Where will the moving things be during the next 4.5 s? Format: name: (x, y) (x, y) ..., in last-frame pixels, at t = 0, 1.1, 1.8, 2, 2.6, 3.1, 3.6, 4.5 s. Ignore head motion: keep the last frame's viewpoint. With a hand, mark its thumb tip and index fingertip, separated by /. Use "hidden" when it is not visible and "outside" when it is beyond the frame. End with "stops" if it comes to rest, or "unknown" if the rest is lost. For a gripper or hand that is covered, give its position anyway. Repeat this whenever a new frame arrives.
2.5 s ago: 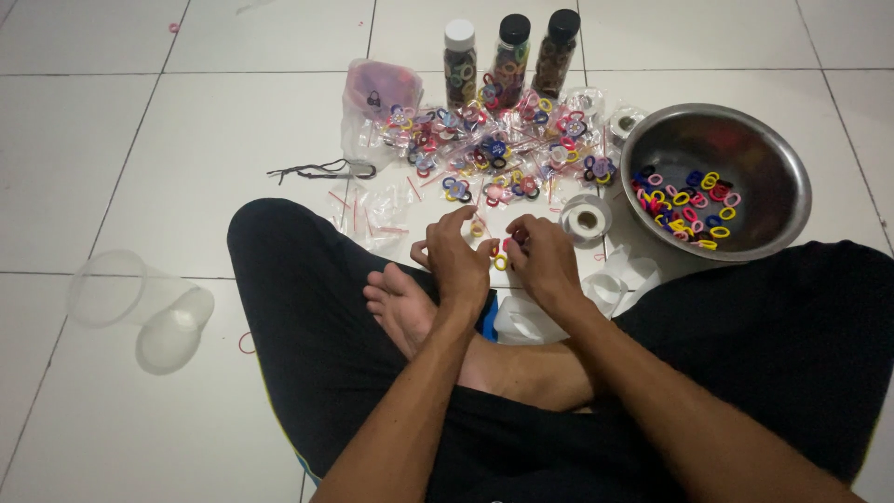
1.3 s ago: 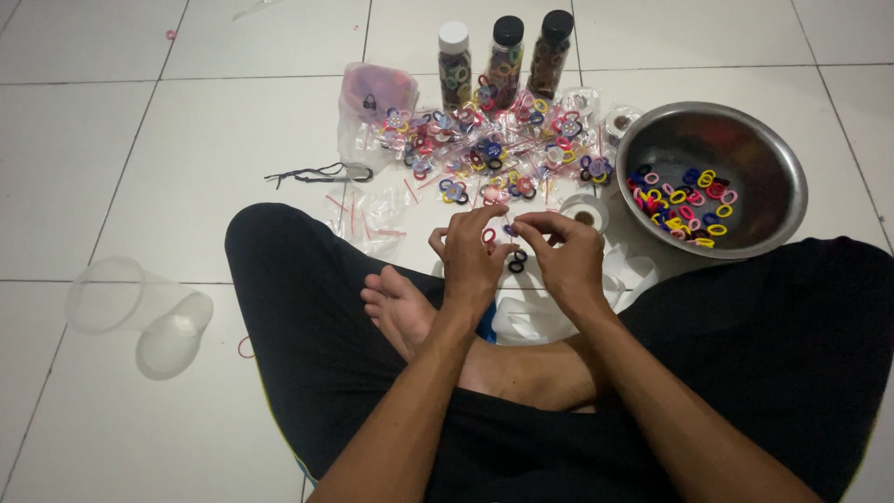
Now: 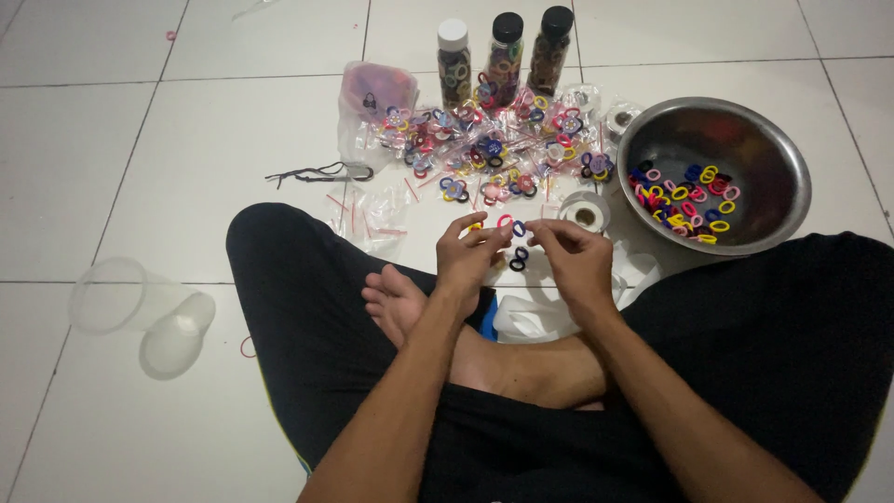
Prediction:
small clear zip bag: (508, 231) (499, 231) (495, 227) (499, 226) (504, 237) (454, 229) stops
pink and blue hair ties: (511, 225) (497, 226) (493, 226) (499, 225) (469, 232) (443, 239) stops
left hand: (511, 226)/(487, 216) (516, 236)/(486, 216) (505, 224)/(481, 214) (472, 219)/(469, 215) (516, 256)/(519, 211) (470, 227)/(439, 199) (481, 224)/(451, 194) (474, 222)/(442, 194)
right hand: (531, 223)/(525, 220) (515, 239)/(517, 224) (519, 235)/(522, 225) (535, 223)/(530, 220) (516, 230)/(517, 229) (554, 245)/(551, 235) (519, 262)/(522, 252) (518, 264)/(516, 248)

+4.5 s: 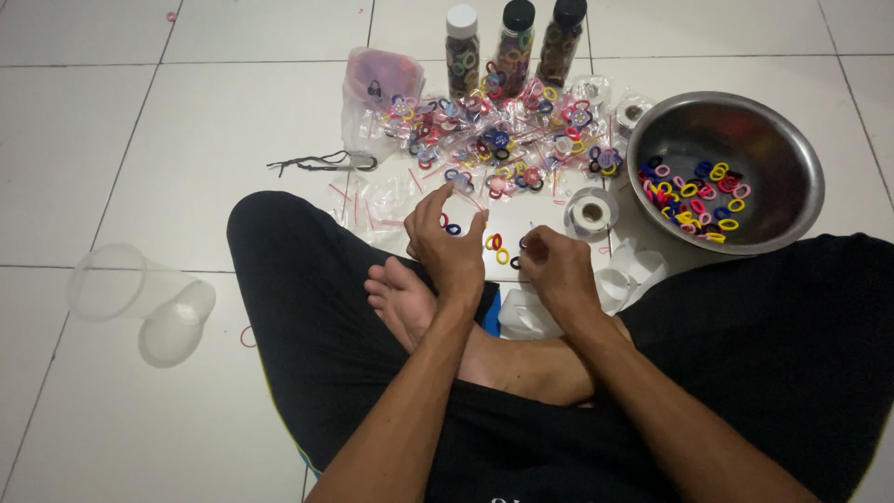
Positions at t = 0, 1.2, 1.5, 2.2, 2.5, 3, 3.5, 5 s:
small clear zip bag: (457, 217) (445, 215) (477, 221) (507, 231) (509, 231) (513, 229) (506, 222) (511, 218)
pink and blue hair ties: (448, 225) (436, 228) hidden hidden hidden hidden (491, 224) (497, 216)
yellow and black hair ties: (510, 260) (500, 261) (516, 234) (521, 231) (518, 231) (515, 232) (512, 222) (519, 215)
left hand: (482, 213)/(450, 184) (467, 215)/(433, 189) (497, 236)/(474, 202) (519, 250)/(517, 210) (523, 253)/(519, 208) (520, 248)/(515, 207) (524, 246)/(499, 188) (511, 219)/(497, 213)
right hand: (525, 257)/(524, 241) (502, 261)/(501, 255) (522, 240)/(522, 229) (528, 227)/(531, 216) (529, 223)/(536, 212) (533, 219)/(528, 215) (527, 225)/(528, 216) (531, 223)/(533, 208)

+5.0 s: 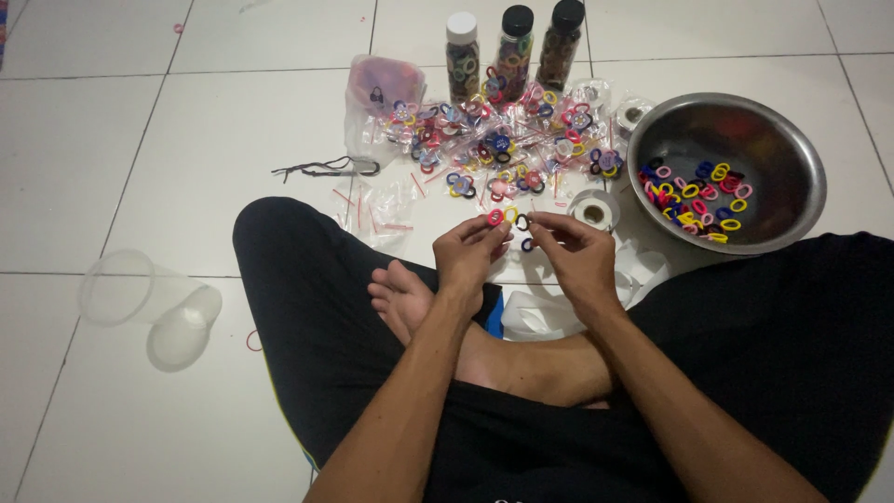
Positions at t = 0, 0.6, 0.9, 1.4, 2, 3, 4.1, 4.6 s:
small clear zip bag: (510, 221) (508, 222) (507, 225) (498, 225) (518, 235) (488, 253) (466, 247) (486, 258)
pink and blue hair ties: (496, 219) (494, 221) (496, 219) (485, 227) (514, 245) (490, 262) hidden (490, 264)
yellow and black hair ties: (517, 218) (514, 221) (513, 224) (504, 224) (524, 232) (484, 251) (469, 247) hidden
left hand: (510, 223)/(496, 216) (506, 223)/(495, 219) (508, 222)/(495, 217) (525, 233)/(505, 220) (506, 210)/(510, 226) (483, 223)/(481, 223) (440, 226)/(433, 217) (462, 241)/(452, 230)
right hand: (529, 226)/(531, 211) (526, 232)/(526, 216) (519, 236)/(524, 226) (531, 231)/(536, 207) (550, 221)/(565, 198) (555, 224)/(558, 215) (520, 268)/(512, 258) (565, 252)/(570, 242)

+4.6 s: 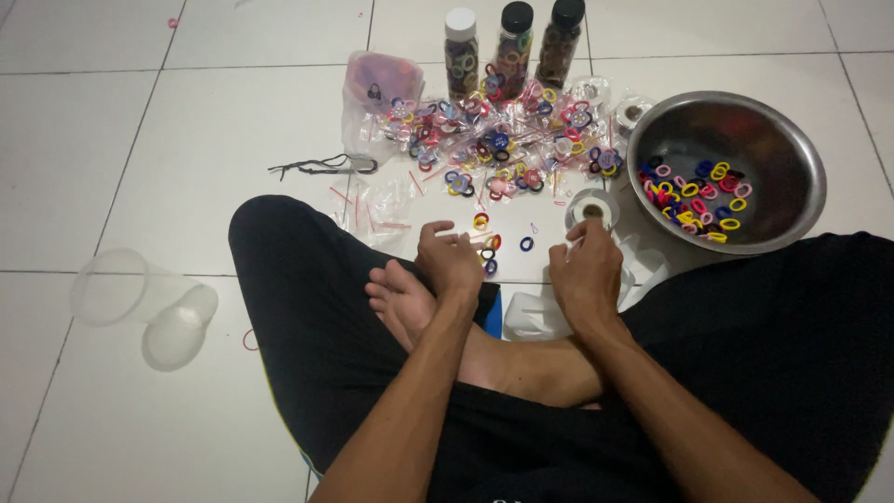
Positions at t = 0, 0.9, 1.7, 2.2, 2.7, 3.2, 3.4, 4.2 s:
round purple sticker: hidden hidden (555, 225) (544, 213) (520, 221) (526, 221) (538, 217) (523, 229)
left hand: (461, 238)/(451, 227) (531, 245)/(519, 234) (527, 247)/(514, 222) (536, 242)/(544, 231) (515, 220)/(515, 215) (520, 224)/(520, 216) (501, 228)/(506, 216) (469, 259)/(436, 227)
right hand: (564, 250)/(569, 240) (521, 259)/(539, 252) (543, 235)/(545, 234) (545, 220)/(545, 212) (530, 222)/(533, 205) (535, 225)/(539, 220) (546, 220)/(547, 216) (528, 252)/(531, 231)

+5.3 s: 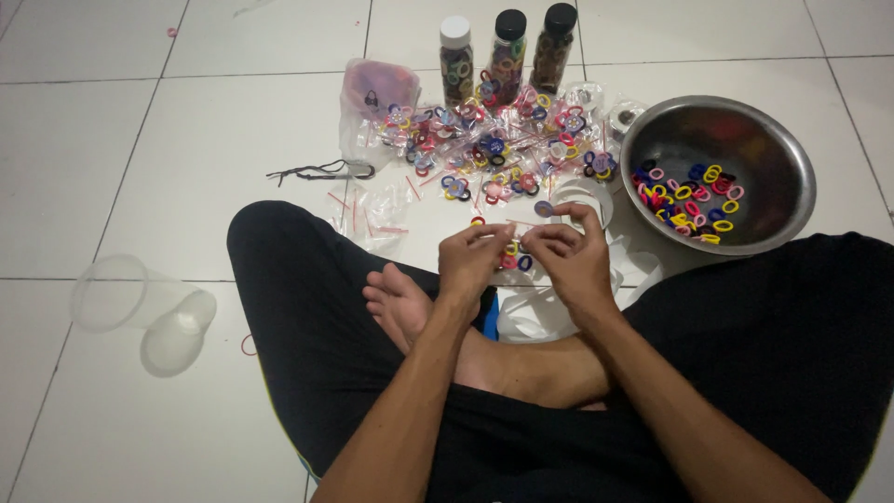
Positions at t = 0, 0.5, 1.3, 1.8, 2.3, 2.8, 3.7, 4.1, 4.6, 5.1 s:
small clear zip bag: (515, 247) (511, 236) (512, 237) (515, 237) (516, 238) (512, 252) (482, 93) stops
round purple sticker: (543, 210) (520, 227) (514, 237) (519, 238) (518, 242) (512, 251) hidden hidden hidden hidden
handful of colorful hair ties: hidden hidden hidden hidden hidden hidden hidden hidden (671, 209) (662, 193)
left hand: (516, 231)/(509, 229) (500, 225)/(497, 222) (502, 228)/(499, 225) (507, 227)/(505, 223) (516, 235)/(500, 225) (457, 226)/(450, 210) (457, 229)/(447, 214) (460, 230)/(447, 218) (458, 228)/(446, 219) (453, 234)/(448, 221)
right hand: (522, 239)/(552, 211) (530, 230)/(531, 226) (525, 241)/(526, 235) (526, 241)/(533, 237) (526, 233)/(543, 217) (513, 238)/(514, 227) (558, 254)/(555, 254) (617, 189)/(611, 179) (665, 219)/(678, 212) (660, 183)/(673, 176)

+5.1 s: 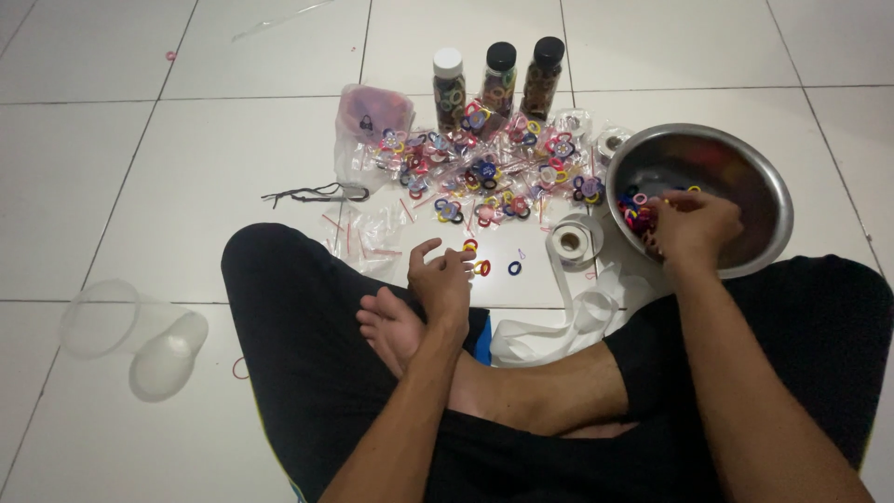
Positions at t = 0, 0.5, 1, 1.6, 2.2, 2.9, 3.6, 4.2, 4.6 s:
handful of colorful hair ties: (652, 214) (515, 238) (496, 266) (505, 263) (492, 272) stops
handful of colorful hair ties: hidden hidden hidden (648, 215) (653, 216) (510, 252) (498, 267) stops
left hand: (449, 255)/(443, 241) (446, 254)/(436, 246) (449, 258)/(448, 247) (513, 276)/(509, 257) (477, 257)/(478, 238) (466, 291)/(466, 290) (489, 292)/(491, 296) (459, 284)/(442, 253) (437, 262)/(424, 239)
right hand: (649, 204)/(663, 198) (507, 241)/(511, 224) (522, 241)/(505, 229) (631, 220)/(648, 211) (652, 226)/(660, 215) (507, 263)/(508, 243) (542, 262)/(529, 248) (516, 256)/(505, 237) (532, 258)/(518, 243)

